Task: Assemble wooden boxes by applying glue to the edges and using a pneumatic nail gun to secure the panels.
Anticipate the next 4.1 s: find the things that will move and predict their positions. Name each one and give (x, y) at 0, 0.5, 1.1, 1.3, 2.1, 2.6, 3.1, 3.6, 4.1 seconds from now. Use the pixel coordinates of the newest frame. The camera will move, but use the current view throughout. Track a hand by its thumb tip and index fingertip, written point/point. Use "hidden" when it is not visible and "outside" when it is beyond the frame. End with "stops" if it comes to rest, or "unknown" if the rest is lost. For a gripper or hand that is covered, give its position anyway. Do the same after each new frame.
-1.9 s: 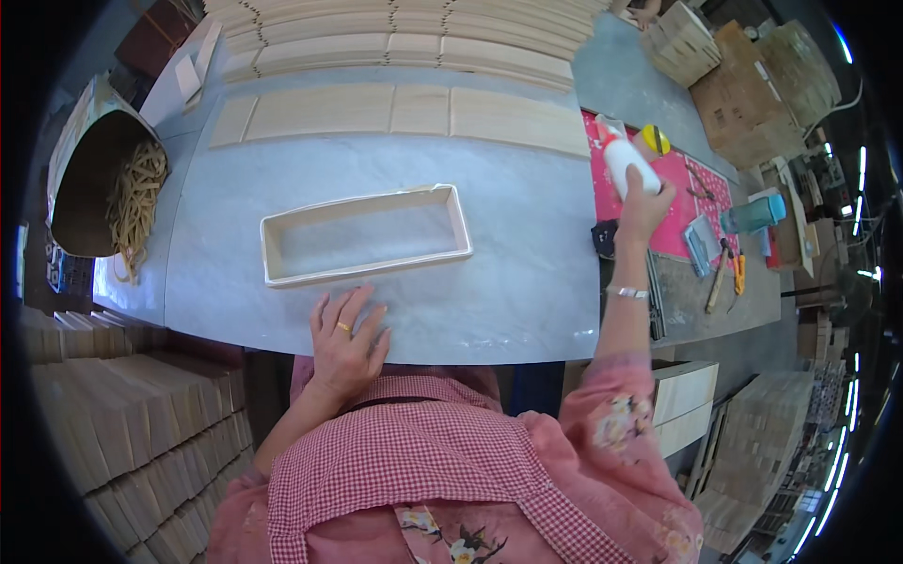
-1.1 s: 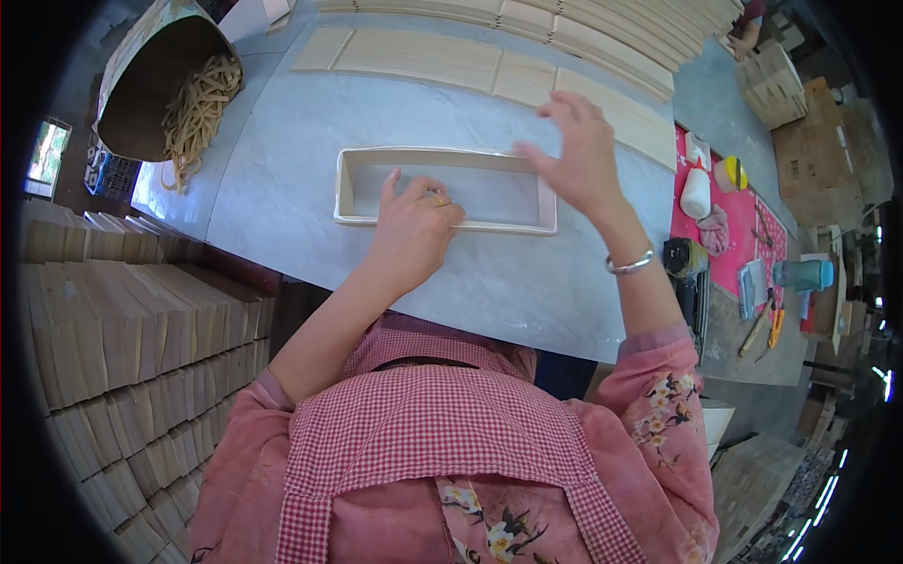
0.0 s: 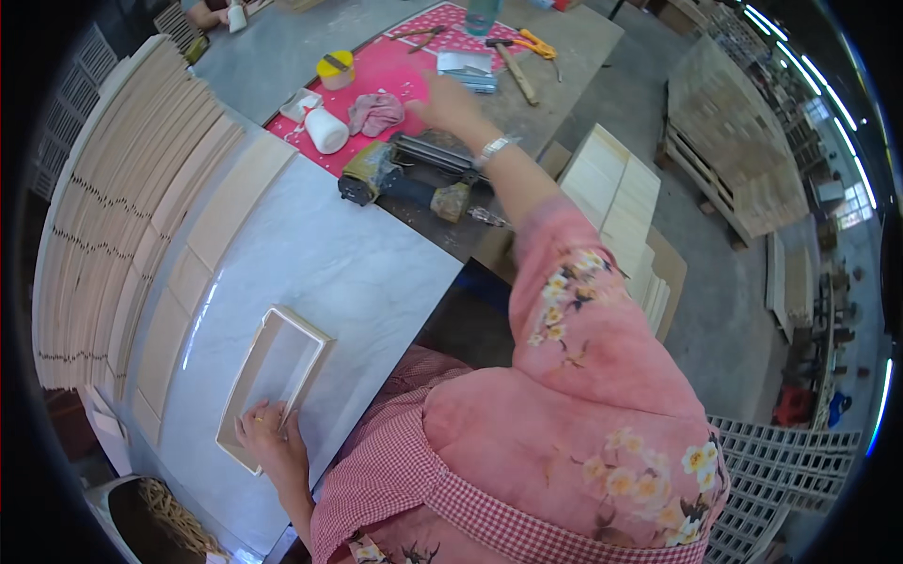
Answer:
rectangular wooden box frame: (275, 388) (281, 386) (281, 386) (281, 386) (281, 386) (296, 395) hidden hidden hidden
thin wooden base panel: hidden (584, 186) (421, 83) (253, 392) (235, 394) (256, 398) (261, 395) (262, 394) (262, 385)
left hand: (295, 423)/(279, 404) (293, 430)/(253, 405) (238, 428)/(243, 392) (208, 454)/(224, 415) (237, 483)/(231, 471) (268, 464)/(256, 459) (268, 468)/(259, 467) stops
right hand: (422, 104)/(440, 87) (566, 165)/(589, 175) (489, 146)/(483, 121) (292, 373)/(268, 370) (300, 347)/(229, 340) (320, 336)/(255, 328) (329, 329)/(268, 324) (321, 329)/(270, 324) (342, 322)/(340, 316)

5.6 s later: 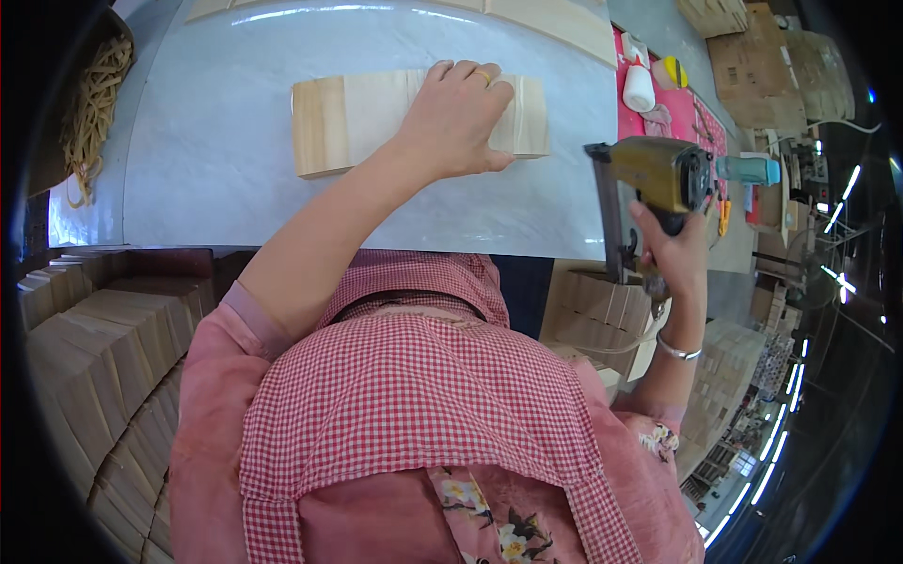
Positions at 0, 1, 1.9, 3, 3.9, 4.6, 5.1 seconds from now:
rectangular wooden box frame: hidden hidden hidden hidden (354, 133) (388, 122) (372, 133)
thin wooden base panel: (413, 118) (430, 116) (452, 114) (438, 102) (370, 96) (411, 84) (393, 94)
pneumatic nail gun: (653, 190) (639, 192) (597, 173) (484, 178) (603, 204) (533, 249) (527, 253)
left hand: (502, 146)/(493, 103) (395, 155)/(392, 98) (407, 149)/(402, 97) (363, 176)/(347, 125) (321, 103)/(311, 79) (305, 25)/(296, 22) (312, 51)/(291, 55)
right hand: (637, 208)/(644, 217) (616, 221)/(621, 223) (580, 211)/(590, 202) (460, 234)/(484, 204) (571, 239)/(589, 213) (511, 288)/(531, 255) (502, 288)/(524, 260)

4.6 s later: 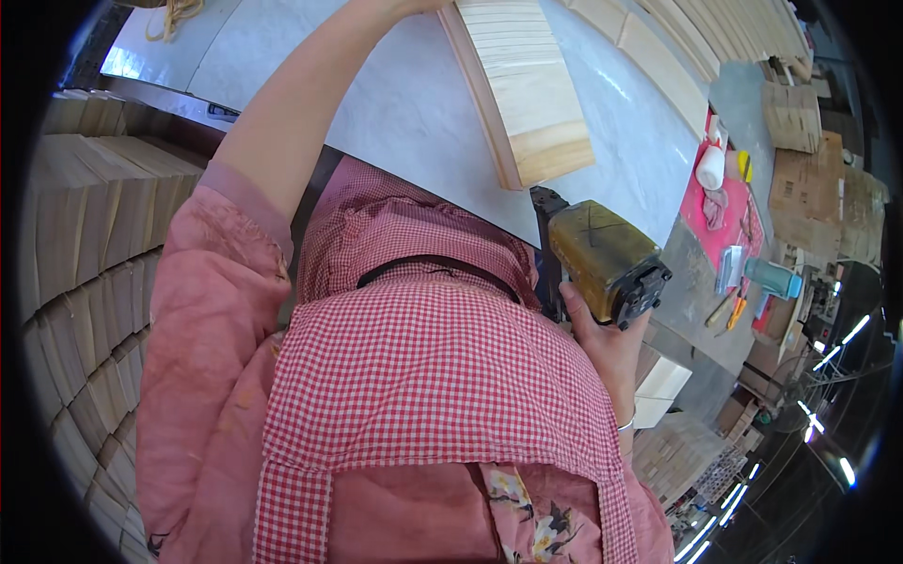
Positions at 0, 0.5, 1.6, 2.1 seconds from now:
rectangular wooden box frame: (487, 102) (476, 103) (495, 116) (515, 122)
thin wooden base panel: (522, 78) (511, 77) (538, 95) (560, 98)
pneumatic nail gun: (598, 261) (588, 264) (657, 217) (626, 227)
left hand: outside (459, 5)/outside (451, 21)/(448, 16) (447, 17)/(455, 12)
right hand: (566, 288)/(592, 267) (556, 287)/(581, 270) (630, 249)/(649, 237) (600, 258)/(621, 241)

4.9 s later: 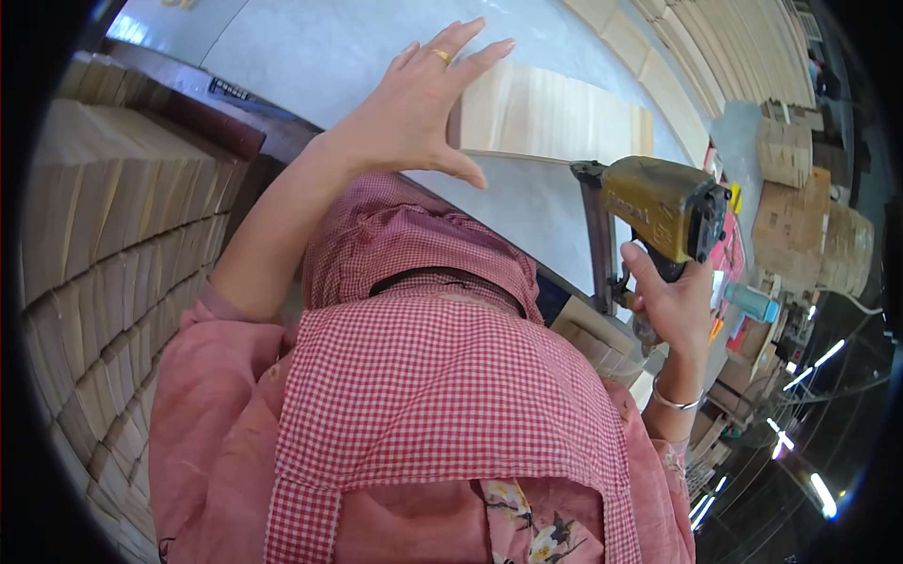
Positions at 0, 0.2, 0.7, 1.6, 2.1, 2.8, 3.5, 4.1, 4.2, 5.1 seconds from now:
rectangular wooden box frame: hidden (457, 119) (463, 122) (461, 116) (459, 109) (465, 64) (460, 68) (461, 64) (463, 63) (264, 242)
thin wooden base panel: (557, 116) (554, 108) (552, 102) (515, 81) (506, 86) (467, 67) (461, 73) (457, 69) (458, 67) (264, 253)
pneumatic nail gun: (656, 219) (616, 208) (587, 192) (580, 121) (592, 131) (683, 262) stops
left hand: (477, 157)/(513, 54) (462, 161)/(493, 59) (470, 155)/(495, 55) (462, 157)/(465, 48) (462, 148)/(459, 45) (339, 67)/(331, 84) (326, 74)/(325, 95) (327, 71)/(331, 90) (324, 73)/(330, 91) (279, 259)/(288, 238)
right hand: (625, 249)/(641, 235) (588, 245)/(608, 225) (557, 227)/(577, 222) (564, 176)/(586, 162) (584, 177)/(607, 162) (673, 281)/(692, 273) (565, 81)/(576, 104) (569, 71)/(586, 99) (571, 70)/(588, 100) (379, 171)/(397, 156)

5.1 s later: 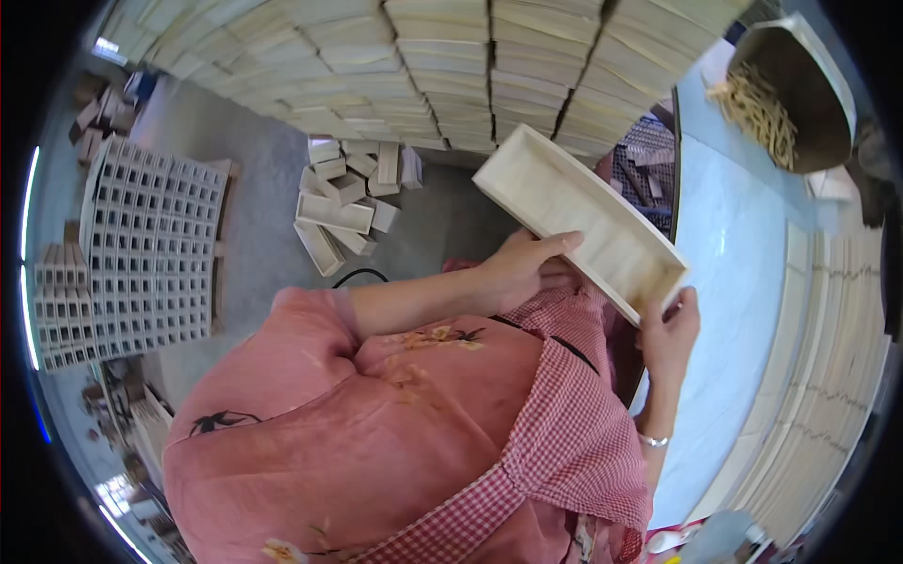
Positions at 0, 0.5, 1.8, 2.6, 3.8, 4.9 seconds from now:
rectangular wooden box frame: (581, 223) (655, 218) (330, 201) hidden hidden hidden
thin wooden base panel: (578, 226) (645, 215) (330, 201) hidden hidden hidden
grooved foldable wooden strip: (773, 381) (773, 381) (773, 381) (773, 381) (744, 402) (713, 360)
left hand: (584, 242)/(584, 243) (643, 270)/(623, 216) (322, 202)/(328, 212) (498, 201)/(504, 193) (727, 239)/(739, 247) (723, 301)/(728, 282)
right hand: (656, 305)/(669, 314) (706, 290)/(753, 271) (651, 263)/(662, 240) (699, 483)/(711, 484) (682, 490)/(692, 486) (694, 364)/(703, 375)

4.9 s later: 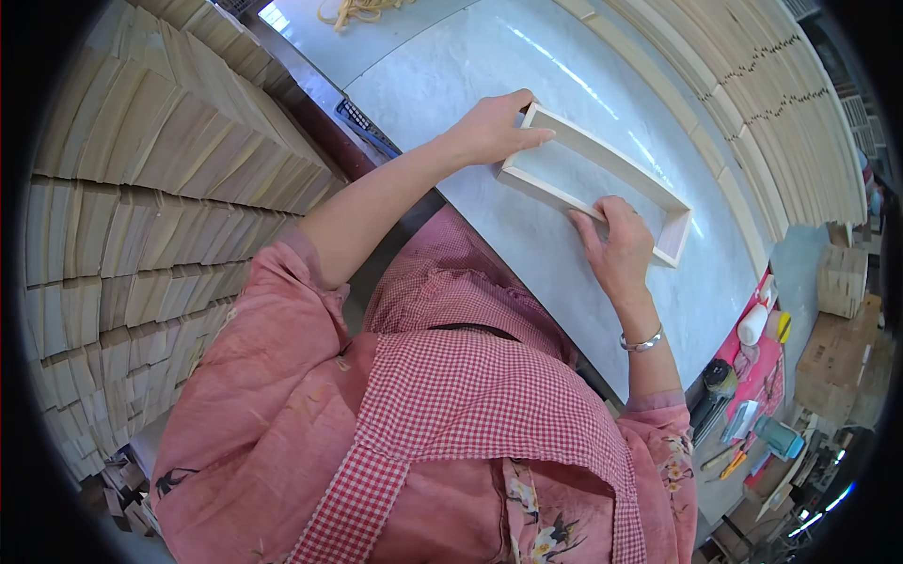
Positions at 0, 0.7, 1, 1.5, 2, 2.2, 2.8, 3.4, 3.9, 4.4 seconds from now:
grooved foldable wooden strip: (595, 186) (603, 199) (609, 212) (576, 222) (575, 221) (575, 222) (600, 225) (608, 220) (587, 214) (593, 215)
tan rubber band: hidden hidden hidden hidden hidden outside (615, 82) (586, 181) (638, 233) (585, 255)
left hand: (541, 137)/(531, 115) (511, 190)/(535, 121) (515, 200)/(539, 134) (517, 211)/(541, 135) (522, 213)/(546, 139) (523, 213)/(546, 137) (512, 216)/(547, 143) (504, 208)/(538, 133) (495, 209)/(528, 135) (497, 204)/(527, 135)
right hand: (579, 215)/(597, 214) (530, 206)/(513, 174) (526, 178)/(511, 153) outside outside outside (599, 77)/(600, 83) (524, 221)/(538, 222) (670, 317)/(680, 295) (660, 297)/(675, 262)

